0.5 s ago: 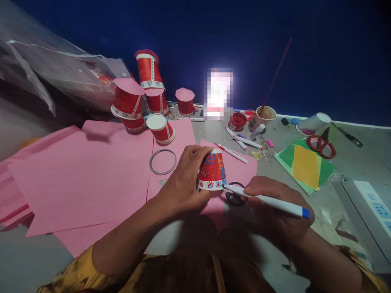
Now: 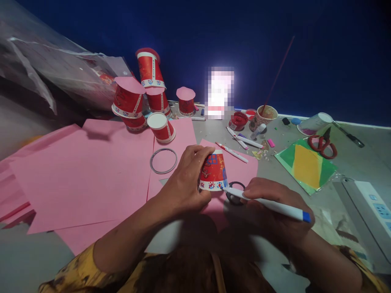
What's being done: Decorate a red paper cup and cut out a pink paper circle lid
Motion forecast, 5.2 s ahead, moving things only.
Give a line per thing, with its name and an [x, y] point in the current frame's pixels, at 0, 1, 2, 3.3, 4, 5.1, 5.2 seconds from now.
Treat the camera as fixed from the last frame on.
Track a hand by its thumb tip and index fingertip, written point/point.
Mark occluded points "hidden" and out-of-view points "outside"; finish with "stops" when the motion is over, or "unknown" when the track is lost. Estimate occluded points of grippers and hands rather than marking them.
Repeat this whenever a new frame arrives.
red paper cup with blue drawings: [213, 171] [214, 171] [214, 173] [214, 159] [205, 144] [201, 149] [200, 146]
white marker with blue end: [266, 203] [264, 203] [266, 204] [256, 172] [249, 173] [229, 156] [229, 155]
left hand: [209, 187]/[218, 152] [204, 189]/[219, 152] [205, 190]/[220, 154] [201, 179]/[213, 143] [207, 157]/[201, 125] [204, 162]/[198, 129] [206, 161]/[197, 129]
right hand: [247, 198]/[244, 200] [245, 198]/[242, 202] [246, 199]/[245, 201] [246, 169]/[242, 166] [240, 171]/[234, 164] [233, 178]/[222, 161] [229, 178]/[221, 161]

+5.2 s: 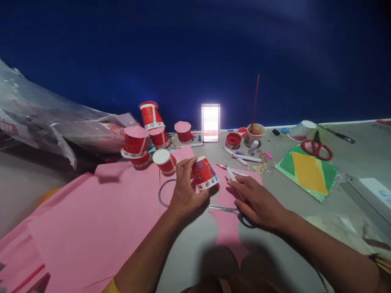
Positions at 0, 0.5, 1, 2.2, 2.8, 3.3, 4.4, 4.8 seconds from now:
red paper cup with blue drawings: [205, 173] [204, 172] [209, 174] [227, 193] [228, 197] [224, 196] [206, 174] [213, 173]
white marker with blue end: [233, 176] [231, 180] [230, 179] [248, 195] [248, 195] [248, 195] [234, 179] [238, 175]
left hand: [212, 186]/[199, 159] [208, 185]/[195, 156] [211, 192]/[200, 159] [220, 214]/[223, 168] [217, 217]/[225, 174] [211, 211]/[224, 175] [199, 184]/[200, 159] [203, 183]/[211, 159]
right hand: [238, 199]/[227, 184] [236, 196]/[227, 190] [235, 195]/[228, 191] [231, 210]/[233, 173] [234, 225]/[238, 170] [235, 218]/[240, 172] [241, 187]/[241, 185] [245, 179]/[244, 177]

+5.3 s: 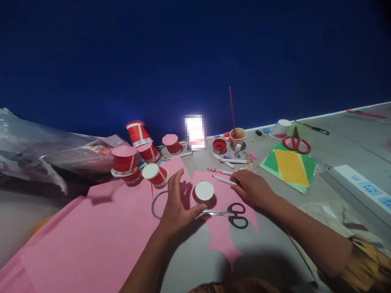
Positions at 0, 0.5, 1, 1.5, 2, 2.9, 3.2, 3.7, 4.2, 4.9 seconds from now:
red paper cup with blue drawings: [204, 195] [199, 194] [200, 194] [200, 194] [200, 194] [196, 178] [195, 158] stops
white marker with blue end: [225, 181] [225, 182] [224, 181] [225, 181] [226, 181] [224, 182] [224, 181] [231, 174] [230, 203] [251, 179]
black-handled scissors: [230, 214] [230, 214] [230, 214] [230, 214] [230, 214] [230, 214] [230, 214] [230, 214] [228, 212] [246, 187]
pink paper scrap with curved cutouts: [221, 218] [221, 218] [221, 218] [221, 218] [221, 218] [221, 218] [221, 218] [221, 218] [222, 200] [238, 236]
left hand: [203, 202]/[183, 171] [201, 200]/[194, 176] [195, 216]/[199, 203] [238, 270]/[249, 269] [164, 239]/[167, 227] [198, 179]/[193, 169] [198, 160]/[192, 151] [213, 215]/[216, 214] [217, 244]/[225, 246] [213, 250]/[218, 245]
right hand: [233, 185]/[233, 183] [233, 185]/[232, 185] [232, 185]/[232, 186] [232, 186]/[232, 186] [232, 186]/[233, 186] [232, 187]/[232, 187] [233, 186]/[232, 186] [237, 181]/[237, 182] [240, 220]/[239, 216] [252, 192]/[256, 191]

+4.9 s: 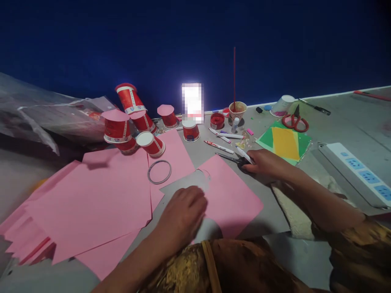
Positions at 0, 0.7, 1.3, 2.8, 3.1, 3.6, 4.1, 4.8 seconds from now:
white marker with blue end: [244, 155] [243, 154] [235, 157] [241, 158] stops
pink paper scrap with curved cutouts: [226, 197] [206, 202] [215, 205] stops
gray metal ring: [159, 172] [159, 172] [160, 173] [213, 176] [214, 176] [213, 173] [213, 172] [213, 175]
left hand: [202, 209]/[208, 205] [200, 221]/[195, 226] [162, 182]/[163, 185] [203, 197]/[211, 195] [200, 199]/[209, 196] [200, 193]/[211, 187] [204, 197]/[212, 183] [198, 199]/[208, 188]
right hand: [243, 165]/[248, 165] [243, 162]/[247, 161] [239, 164]/[243, 166] [223, 189]/[221, 182] [222, 188]/[221, 189] [223, 176]/[225, 179] [236, 162]/[236, 166] [224, 175]/[232, 185]

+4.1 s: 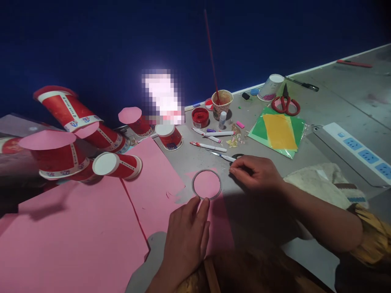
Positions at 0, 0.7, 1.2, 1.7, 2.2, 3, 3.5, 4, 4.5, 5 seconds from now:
right hand: [232, 169]/[232, 174] [220, 185]/[231, 195] [225, 189]/[228, 199] [227, 192]/[225, 197] [232, 178]/[227, 180] unknown

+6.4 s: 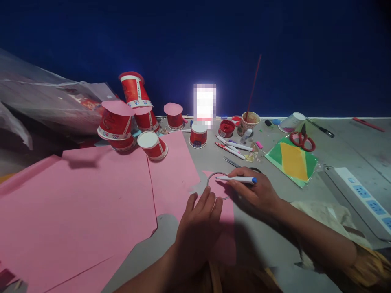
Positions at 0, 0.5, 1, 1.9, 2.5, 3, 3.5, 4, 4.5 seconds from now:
white marker with blue end: [237, 179] [230, 181] [232, 180] [227, 178] [224, 176] [236, 171] [260, 172] [239, 178] [228, 178]
left hand: [213, 213]/[219, 200] [214, 214]/[219, 202] [215, 214]/[219, 204] [215, 215]/[219, 201] [223, 220]/[220, 200] [223, 221]/[220, 200] [219, 216]/[221, 202] [209, 214]/[219, 201] [207, 215]/[218, 201]
right hand: [230, 180]/[229, 182] [222, 183]/[220, 180] [224, 181]/[225, 181] [220, 179]/[224, 188] [216, 176]/[220, 180] [230, 172]/[232, 174] [248, 172]/[243, 171] [234, 176]/[232, 180] [222, 181]/[223, 182]

